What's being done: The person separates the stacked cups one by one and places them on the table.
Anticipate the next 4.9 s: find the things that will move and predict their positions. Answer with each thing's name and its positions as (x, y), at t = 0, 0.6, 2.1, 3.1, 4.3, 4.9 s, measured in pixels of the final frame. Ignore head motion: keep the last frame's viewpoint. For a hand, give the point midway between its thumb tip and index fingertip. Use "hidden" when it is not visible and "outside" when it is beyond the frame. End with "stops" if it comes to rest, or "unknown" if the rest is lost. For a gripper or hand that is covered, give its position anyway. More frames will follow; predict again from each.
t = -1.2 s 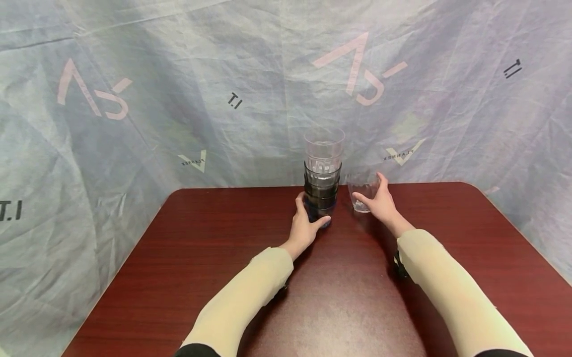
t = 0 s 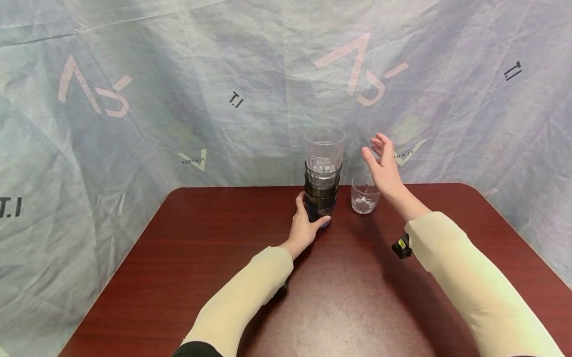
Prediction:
clear pinkish faceted cup: (324, 151) (324, 151) (331, 136) (391, 129) (411, 186) (402, 194)
right hand: (372, 141) (339, 136) (335, 122) (396, 118) (415, 175) (407, 183)

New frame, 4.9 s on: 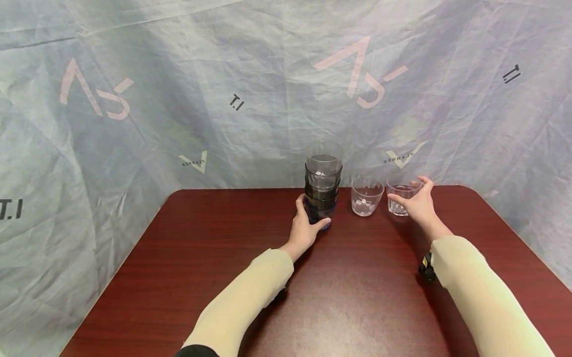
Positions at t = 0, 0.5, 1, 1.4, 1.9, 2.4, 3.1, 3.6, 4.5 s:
clear plastic cup with white lettering: (324, 164) (324, 164) (324, 164) (324, 164) (324, 164) (324, 164) (325, 163) (326, 158) (362, 137)
right hand: (407, 185) (406, 189) (415, 176) (396, 153) (349, 159) (332, 159) (329, 158) (330, 153) (371, 127)

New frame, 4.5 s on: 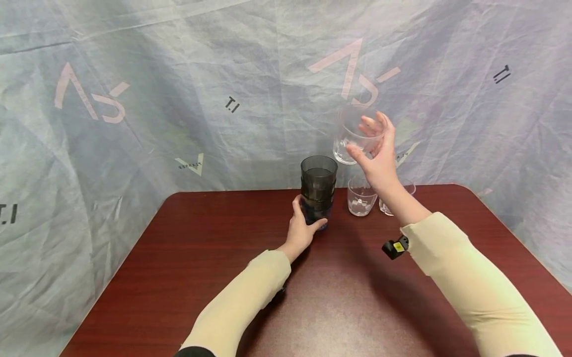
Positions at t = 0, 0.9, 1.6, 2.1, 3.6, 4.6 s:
clear plastic cup with white lettering: (357, 138) (425, 160) (447, 178) (444, 186) (432, 196) (431, 197)
right hand: (364, 127) (434, 150) (454, 169) (449, 178) (439, 191) (416, 163)

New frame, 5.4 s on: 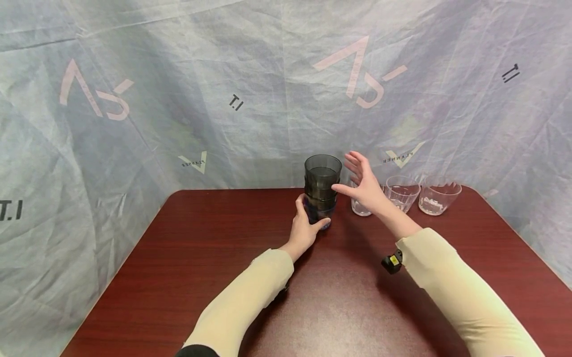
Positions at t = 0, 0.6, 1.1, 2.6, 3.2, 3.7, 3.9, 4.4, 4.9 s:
smoky gray plastic cup: (323, 175) (323, 174) (323, 174) (343, 155) (367, 167) (379, 193) (379, 204) (376, 221) (375, 222)
right hand: (345, 168) (329, 170) (328, 171) (349, 151) (372, 165) (383, 189) (384, 200) (379, 216) (379, 218)

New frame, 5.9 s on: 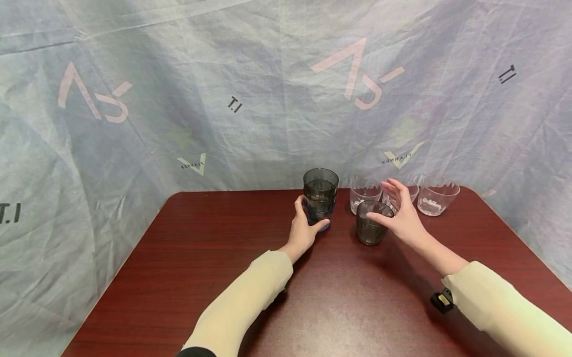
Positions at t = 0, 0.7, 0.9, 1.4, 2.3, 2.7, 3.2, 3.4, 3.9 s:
smoky gray plastic cup: (320, 187) (320, 187) (320, 187) (320, 187) (320, 186) (320, 186) (324, 178) (330, 174) (349, 170)
right hand: (381, 198) (345, 180) (339, 179) (331, 181) (327, 183) (327, 183) (333, 174) (339, 169) (359, 165)

